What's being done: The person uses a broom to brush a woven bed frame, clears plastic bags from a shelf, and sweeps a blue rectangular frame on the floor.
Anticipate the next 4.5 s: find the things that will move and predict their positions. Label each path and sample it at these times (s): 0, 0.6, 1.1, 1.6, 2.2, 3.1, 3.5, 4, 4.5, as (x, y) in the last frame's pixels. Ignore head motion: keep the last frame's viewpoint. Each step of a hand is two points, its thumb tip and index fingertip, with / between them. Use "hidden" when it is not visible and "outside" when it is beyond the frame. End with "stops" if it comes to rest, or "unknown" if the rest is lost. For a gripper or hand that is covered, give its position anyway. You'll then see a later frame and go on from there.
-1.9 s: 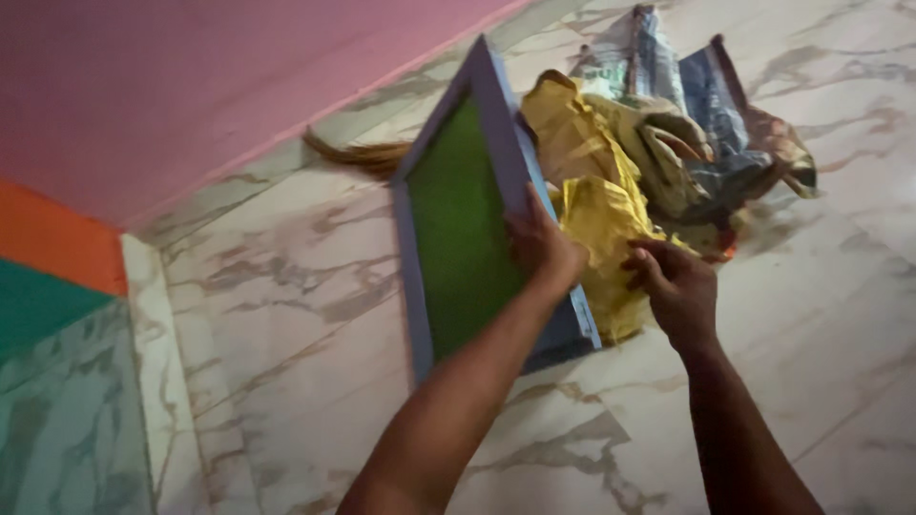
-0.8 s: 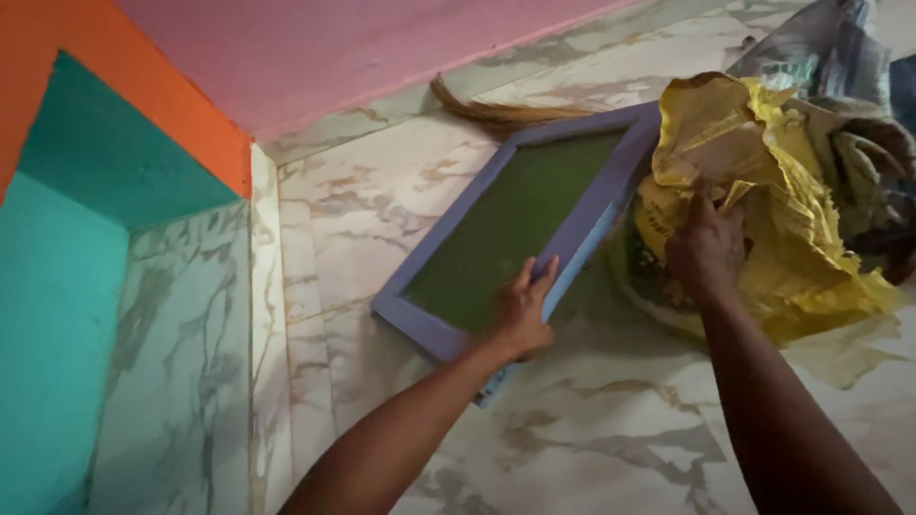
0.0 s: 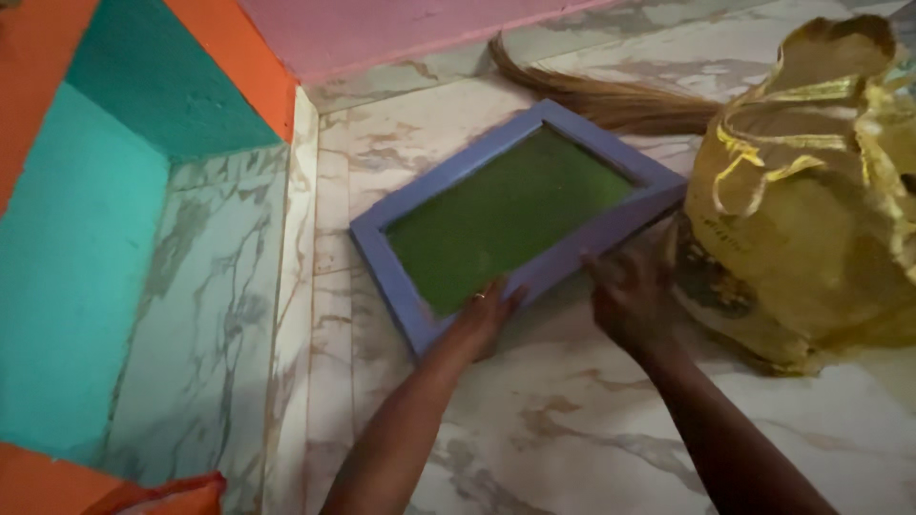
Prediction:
blue rectangular frame with green panel: (511, 219) (485, 225) (484, 232) (466, 230) (451, 198) (480, 174) (496, 167) (490, 171) (485, 178)
yellow woven bag: (809, 222) (809, 222) (809, 222) (797, 233) (773, 188) (715, 162) stops
grass broom with blue handle: (644, 106) (644, 106) (644, 106) (644, 106) (644, 106) (644, 106) outside outside outside
left hand: (501, 310)/(515, 281) (443, 331)/(493, 300) (502, 317)/(498, 285) (544, 304)/(533, 252) (539, 269)/(521, 217) (566, 249)/(545, 199) (577, 243)/(563, 195) (575, 250)/(554, 202) (571, 251)/(550, 205)
right hand: (604, 279)/(596, 247) (583, 317)/(580, 293) (628, 278)/(622, 251) (652, 261)/(652, 242) (659, 230)/(668, 202) (629, 133)/(620, 120) (648, 109)/(653, 99) outside (532, 114)/(518, 88)

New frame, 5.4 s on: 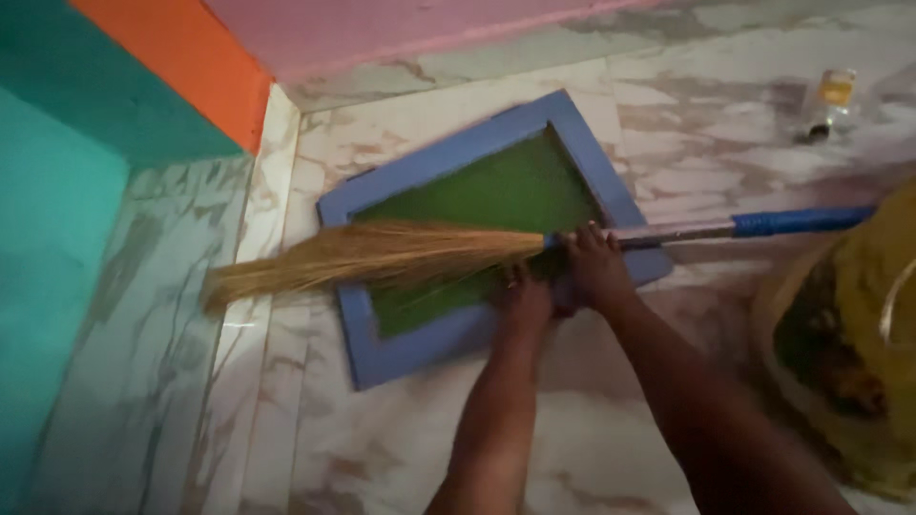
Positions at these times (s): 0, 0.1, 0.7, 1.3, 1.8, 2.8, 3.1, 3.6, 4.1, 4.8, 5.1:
blue rectangular frame with green panel: (479, 229) (480, 231) (467, 253) (418, 413) stops
grass broom with blue handle: (547, 242) (551, 252) (551, 293) (292, 483) (266, 505) (159, 375) (168, 332) (214, 392) outside (300, 410) (248, 468)
left hand: (566, 303)/(540, 255) (563, 312)/(541, 263) (491, 384)/(498, 348) (345, 432)/(298, 401) (254, 453)/(261, 426) (159, 499)/(198, 472) (169, 497)/(211, 473) (189, 476)/(218, 461) outside (94, 514)/outside (68, 514)/outside
right hand: (573, 268)/(564, 231) (574, 265)/(563, 237) (571, 289)/(561, 266) (360, 431)/(315, 395) (438, 441)/(415, 393) (385, 355)/(360, 286) (349, 309)/(341, 267) (383, 375)/(370, 323) outside/(305, 466) (433, 411)/(420, 364) (397, 479)/(397, 431)

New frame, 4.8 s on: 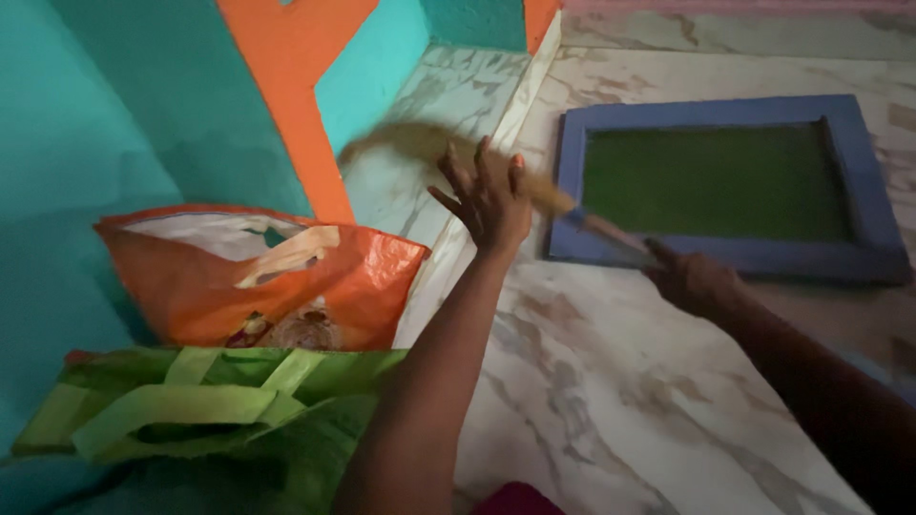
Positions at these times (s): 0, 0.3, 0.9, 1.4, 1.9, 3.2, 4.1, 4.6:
grass broom with blue handle: (575, 215) (541, 220) (516, 202) (506, 263) (516, 251) (539, 230) (585, 235) (682, 171)
left hand: (516, 158)/(479, 139) (491, 160)/(454, 148) (485, 173)/(449, 163) (496, 174)/(453, 158) (496, 181)/(452, 168) (523, 174)/(479, 146) (527, 182)/(483, 166) (532, 193)/(494, 176)
right hand: (650, 276)/(653, 244) (607, 298)/(616, 276) (561, 277)/(569, 277) (536, 294)/(538, 290) (537, 282)/(541, 287) (559, 282)/(561, 276) (613, 296)/(602, 302) (664, 223)/(646, 230)

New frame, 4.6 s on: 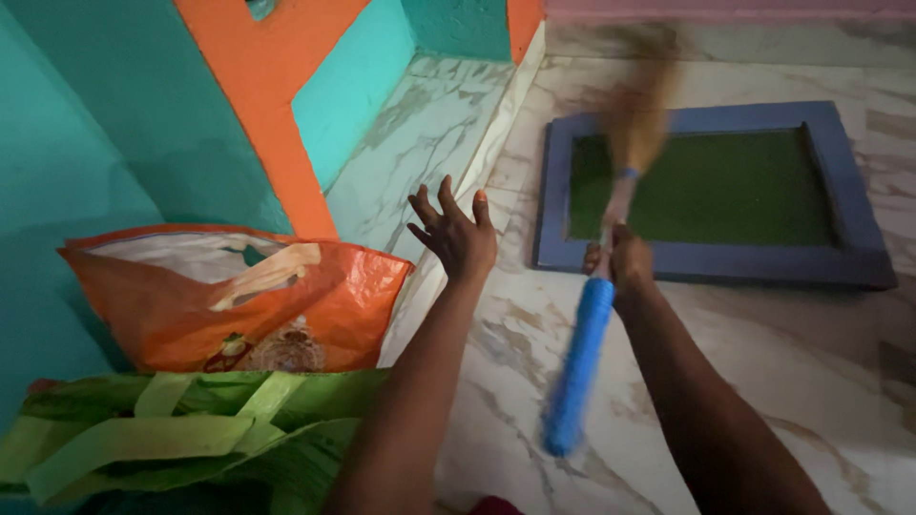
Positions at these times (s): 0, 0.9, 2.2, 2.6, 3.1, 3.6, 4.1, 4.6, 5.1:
grass broom with blue handle: (628, 175) (604, 127) (492, 287) (483, 236) (476, 282) (537, 145) (568, 209) (624, 225) (680, 241)
left hand: (483, 194)/(445, 177) (484, 206)/(449, 185) (481, 173)/(432, 150) (463, 178)/(418, 158) (466, 171)/(413, 144) (468, 190)/(417, 161) (466, 193)/(418, 170) (498, 204)/(458, 177) (497, 242)/(463, 217)
right hand: (611, 225)/(596, 232) (626, 193)/(620, 205) (578, 330)/(569, 288) (541, 301)/(548, 270) (550, 331)/(547, 283) (563, 241)/(567, 229) (558, 297)/(568, 284) (602, 295)/(604, 294) (649, 309)/(648, 313)

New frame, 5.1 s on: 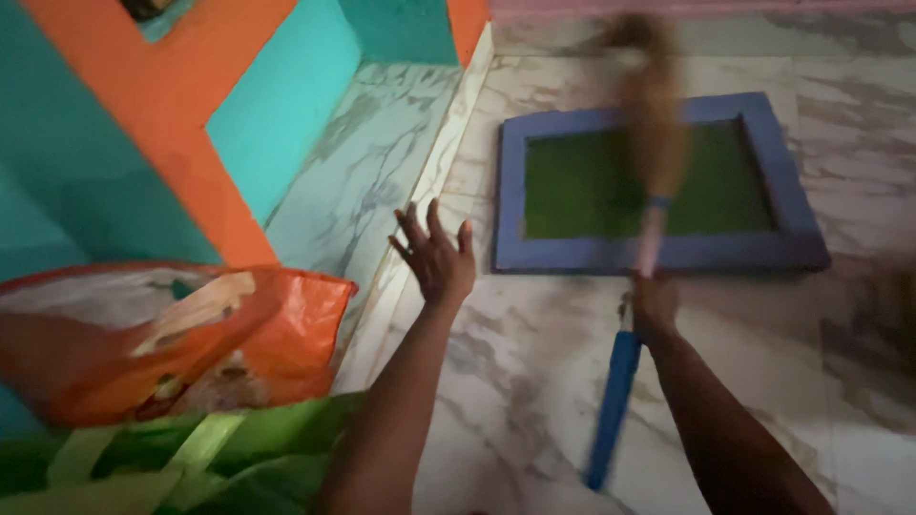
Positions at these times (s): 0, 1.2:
blue rectangular frame with green panel: (644, 180) (648, 200)
grass broom with blue handle: (657, 203) (835, 302)
left hand: (469, 222)/(431, 199) (528, 249)/(487, 224)
right hand: (630, 275)/(630, 279) (737, 365)/(760, 367)

